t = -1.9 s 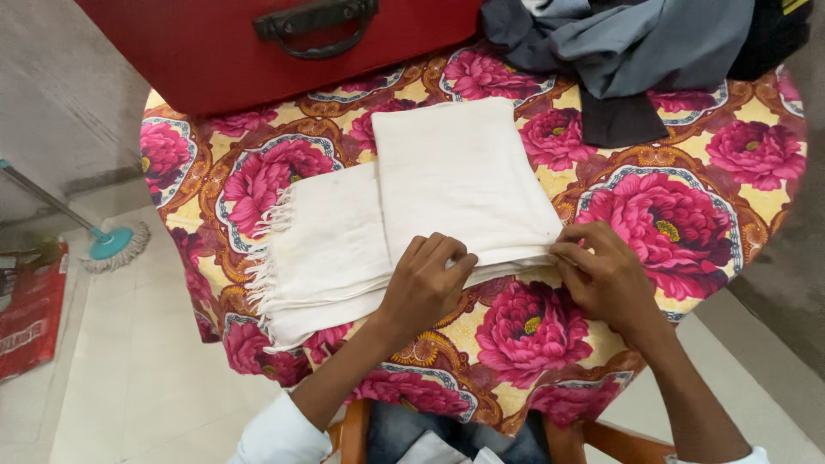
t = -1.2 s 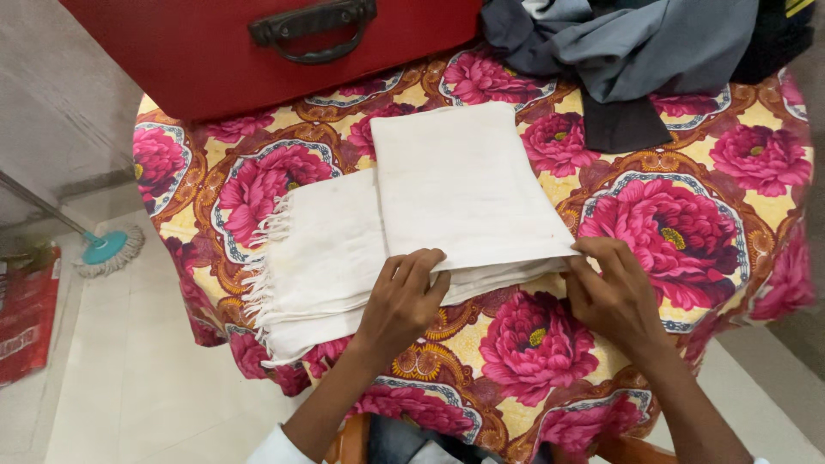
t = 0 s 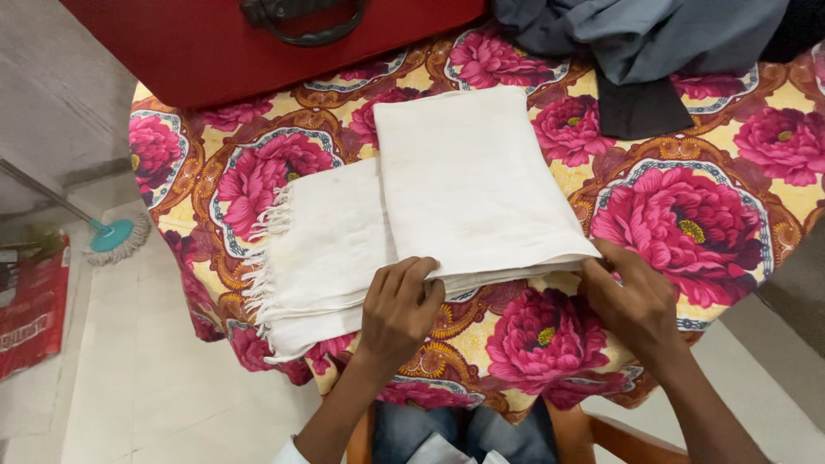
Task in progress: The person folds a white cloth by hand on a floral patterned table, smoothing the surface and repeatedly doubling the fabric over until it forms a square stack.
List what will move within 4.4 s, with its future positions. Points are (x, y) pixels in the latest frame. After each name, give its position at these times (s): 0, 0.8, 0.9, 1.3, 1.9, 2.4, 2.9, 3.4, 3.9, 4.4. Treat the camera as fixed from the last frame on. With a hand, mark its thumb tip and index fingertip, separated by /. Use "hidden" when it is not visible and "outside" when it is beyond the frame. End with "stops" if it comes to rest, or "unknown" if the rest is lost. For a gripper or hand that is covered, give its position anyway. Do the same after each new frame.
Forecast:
left hand: (433, 289)/(437, 277) (442, 293)/(440, 277) (441, 290)/(437, 276) (452, 291)/(439, 274) (441, 287)/(445, 277) (453, 295)/(442, 270) (435, 294)/(430, 268) (429, 291)/(431, 273) (426, 286)/(425, 277) (416, 309)/(430, 282)
right hand: (586, 274)/(588, 258) (588, 259)/(597, 252) (589, 261)/(596, 254) (588, 266)/(595, 259) (582, 271)/(580, 249) (581, 259)/(582, 242) (585, 257)/(594, 254) (587, 268)/(588, 253) (584, 266)/(595, 258) (592, 282)/(576, 258)

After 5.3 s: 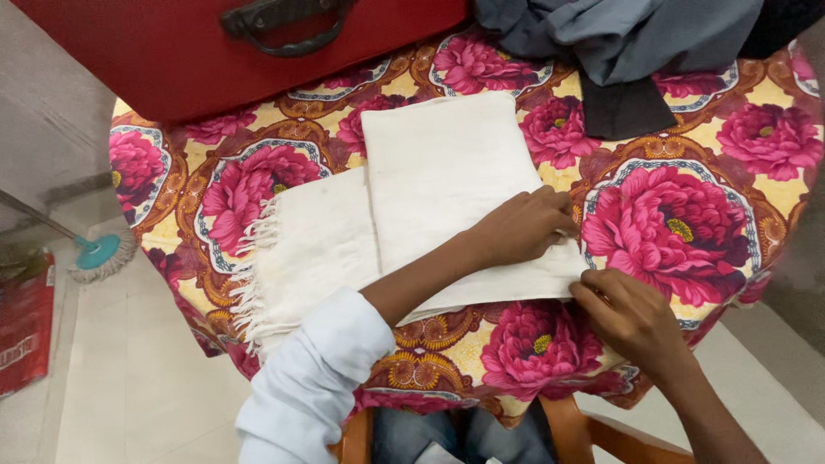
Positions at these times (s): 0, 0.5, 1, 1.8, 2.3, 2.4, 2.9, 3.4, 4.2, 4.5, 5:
left hand: (562, 239)/(572, 237) (558, 223)/(564, 219) (534, 200)/(538, 201) (520, 183)/(524, 169) (507, 198)/(508, 188) (508, 200)/(507, 188) (480, 187)/(480, 185) (449, 182)/(442, 168) (450, 162)/(450, 157) (450, 165)/(450, 159) (443, 148)/(443, 148)
right hand: (592, 305)/(576, 285) (578, 299)/(574, 281) (574, 269)/(570, 257) (552, 216)/(557, 208) (542, 192)/(543, 184) (545, 186)/(546, 180) (541, 185)/(543, 177) (533, 180)/(530, 170) (528, 157)/(526, 146) (518, 153)/(516, 146) (515, 140)/(512, 134)

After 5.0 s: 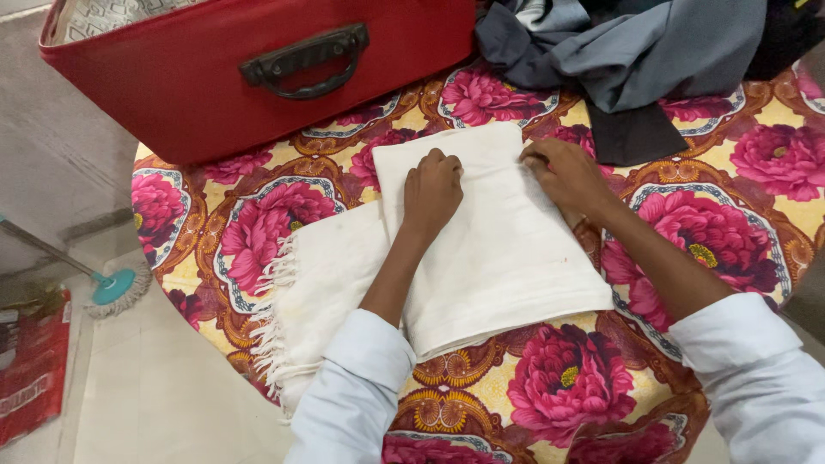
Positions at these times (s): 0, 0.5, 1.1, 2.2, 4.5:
white fringed cloth: (432, 256) (434, 258) (433, 254) (435, 263) (549, 171)
left hand: (456, 172)/(456, 172) (464, 155)/(463, 157) (470, 145)/(470, 146) (470, 137)/(473, 133) (412, 64)/(422, 46)
right hand: (528, 162)/(525, 156) (526, 151)/(527, 142) (518, 141)/(514, 135) (510, 124)/(509, 119) (686, 144)/(700, 119)

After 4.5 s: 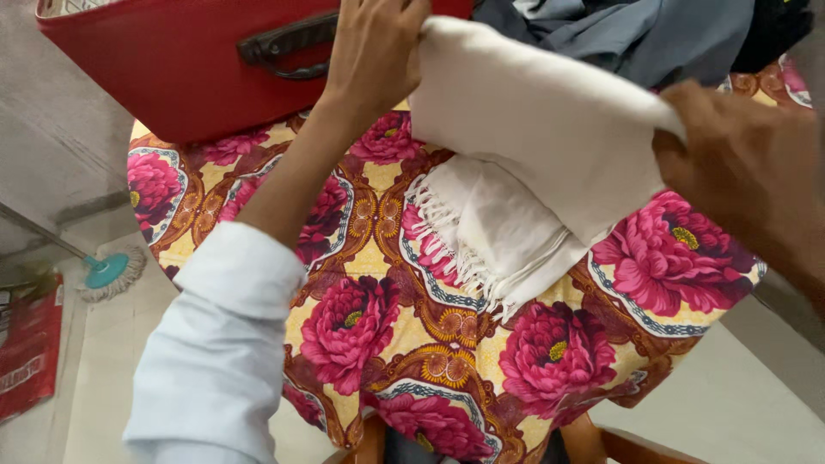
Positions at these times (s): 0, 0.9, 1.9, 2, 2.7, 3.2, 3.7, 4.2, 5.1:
white fringed cloth: (531, 157) (464, 250) (458, 250) stops
left hand: (402, 51)/(412, 34) (320, 244)/(336, 222) (442, 151)/(448, 143) (439, 153)/(446, 144) (436, 151)/(436, 139) (425, 141)/(418, 130) (425, 158)/(421, 148) (412, 141)/(412, 139) (399, 148)/(397, 144)
right hand: (659, 132)/(671, 109) (496, 383)/(481, 337) (589, 258)/(575, 233) (594, 257)/(574, 234) (451, 157)/(446, 148) (465, 166)/(462, 159) (464, 165)/(462, 158) (462, 166)/(461, 159) (454, 171)/(452, 154)

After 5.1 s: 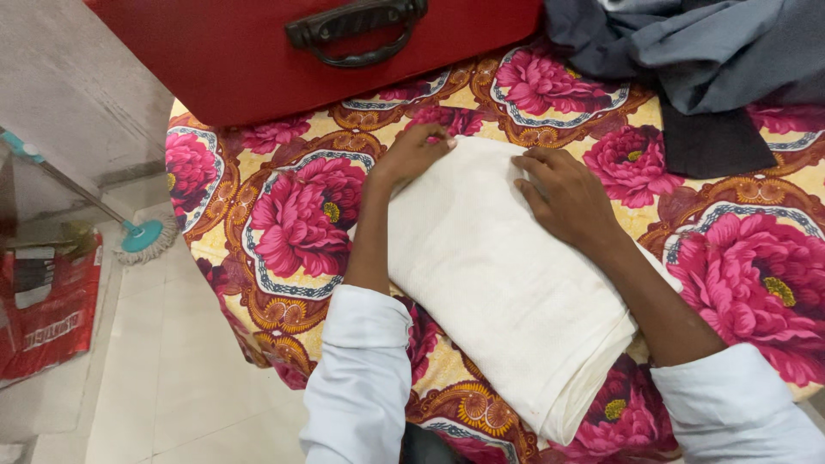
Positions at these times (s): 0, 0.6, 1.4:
left hand: (453, 147)/(451, 142) (469, 132)/(462, 126) (470, 139)/(465, 130)

